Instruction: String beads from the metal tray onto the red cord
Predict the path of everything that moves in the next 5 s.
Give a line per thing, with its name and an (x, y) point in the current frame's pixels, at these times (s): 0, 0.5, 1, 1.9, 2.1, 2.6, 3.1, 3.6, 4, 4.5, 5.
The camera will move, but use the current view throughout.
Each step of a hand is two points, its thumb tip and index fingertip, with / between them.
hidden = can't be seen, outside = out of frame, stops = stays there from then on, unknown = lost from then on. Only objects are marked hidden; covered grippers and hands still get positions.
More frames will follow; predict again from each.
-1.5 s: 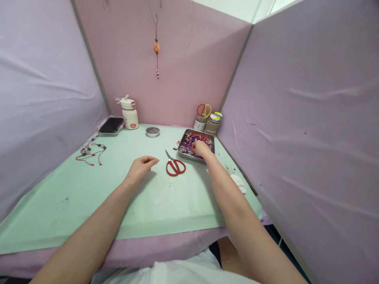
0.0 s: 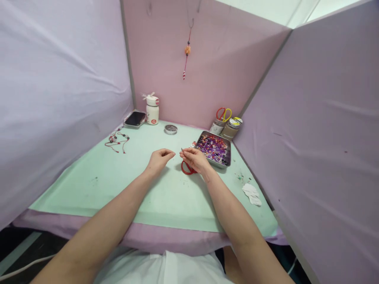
small bead: hidden hidden hidden hidden hidden hidden hidden hidden hidden (191, 143) (179, 152)
right hand: (183, 152)/(184, 150) (180, 155)/(180, 153) (180, 155)/(180, 153) (179, 154)/(178, 153) (181, 153)/(178, 154) (182, 153)/(180, 155) (183, 151)/(181, 153) (210, 151)/(209, 152) (207, 153)/(208, 153) (193, 145)/(192, 143) (181, 153)/(182, 150)

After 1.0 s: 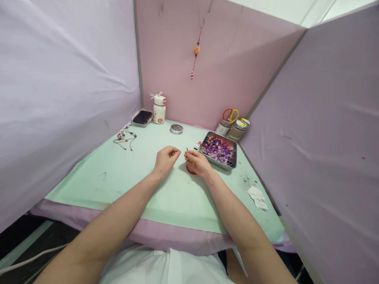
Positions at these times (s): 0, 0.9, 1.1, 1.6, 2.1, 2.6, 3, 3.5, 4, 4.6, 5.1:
small bead: hidden hidden hidden hidden hidden hidden hidden (197, 142) (185, 151) stops
right hand: (186, 154)/(186, 152) (185, 153)/(184, 152) (187, 153)/(184, 153) (188, 152)/(186, 154) (189, 151)/(187, 153) (215, 152)/(214, 152) (213, 154)/(213, 154) (199, 144)/(198, 143) (187, 152)/(188, 149) stops

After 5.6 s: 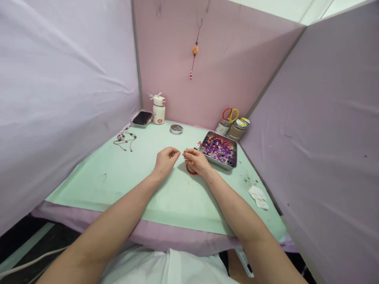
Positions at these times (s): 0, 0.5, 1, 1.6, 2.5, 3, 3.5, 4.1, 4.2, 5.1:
small bead: hidden hidden hidden hidden hidden (211, 142) (187, 151) (184, 153) stops
right hand: (185, 154)/(185, 152) (186, 152)/(183, 151) (186, 152)/(183, 152) (187, 150)/(184, 151) (214, 154)/(211, 156) (211, 145)/(208, 146) (188, 150)/(189, 149) (187, 152)/(187, 150) (186, 152)/(186, 150) (184, 152)/(184, 152)

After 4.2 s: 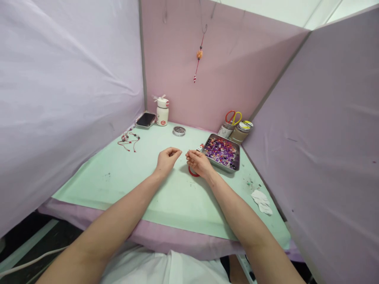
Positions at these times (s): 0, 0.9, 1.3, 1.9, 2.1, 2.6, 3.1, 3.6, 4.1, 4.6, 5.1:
left hand: (182, 151)/(181, 153) (183, 154)/(183, 156) (186, 156)/(187, 158) (166, 142)/(165, 142) (165, 141)/(163, 142) (169, 143)/(168, 144) (176, 149)/(175, 148) (182, 151)/(182, 152) (183, 153)/(184, 154) stops
right hand: (189, 153)/(189, 152) (187, 154)/(187, 154) (189, 153)/(186, 153) (201, 146)/(198, 147) (196, 148)/(193, 149) (189, 151)/(189, 152) (194, 149)/(193, 148) (193, 151)/(189, 152) (192, 152)/(190, 153) stops

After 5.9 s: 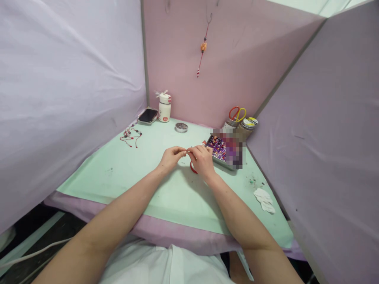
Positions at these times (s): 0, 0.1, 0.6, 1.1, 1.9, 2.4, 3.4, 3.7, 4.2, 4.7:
left hand: (188, 152)/(187, 153) (188, 152)/(188, 153) (186, 148)/(187, 151) (182, 145)/(183, 148) (181, 145)/(182, 146) (175, 143)/(176, 146) (183, 148)/(182, 147) (188, 154)/(186, 152) (188, 155)/(186, 152) (186, 152)/(182, 145)

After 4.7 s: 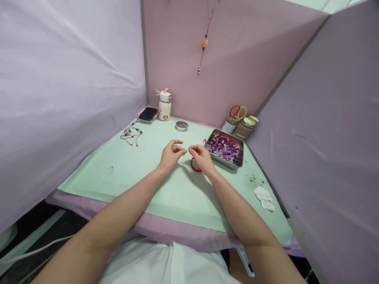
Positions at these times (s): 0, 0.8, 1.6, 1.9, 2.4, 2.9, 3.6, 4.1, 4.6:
thin beading cord: (187, 150) (188, 153) (186, 151) (184, 152) (180, 156) (180, 157) (186, 150) stops
left hand: (187, 151)/(183, 143) (189, 154)/(189, 155) (188, 149)/(187, 150) (185, 146)/(184, 147) (176, 140)/(175, 141) (177, 141)/(176, 142) (188, 149)/(187, 150) (192, 152)/(190, 153) (190, 150)/(189, 151)
right hand: (190, 149)/(189, 150) (189, 150)/(188, 151) (186, 154)/(186, 155) (184, 157)/(184, 158) (182, 156)/(182, 158) (182, 156)/(182, 158) (187, 151)/(187, 149) (191, 147)/(190, 149) (190, 149)/(190, 151)

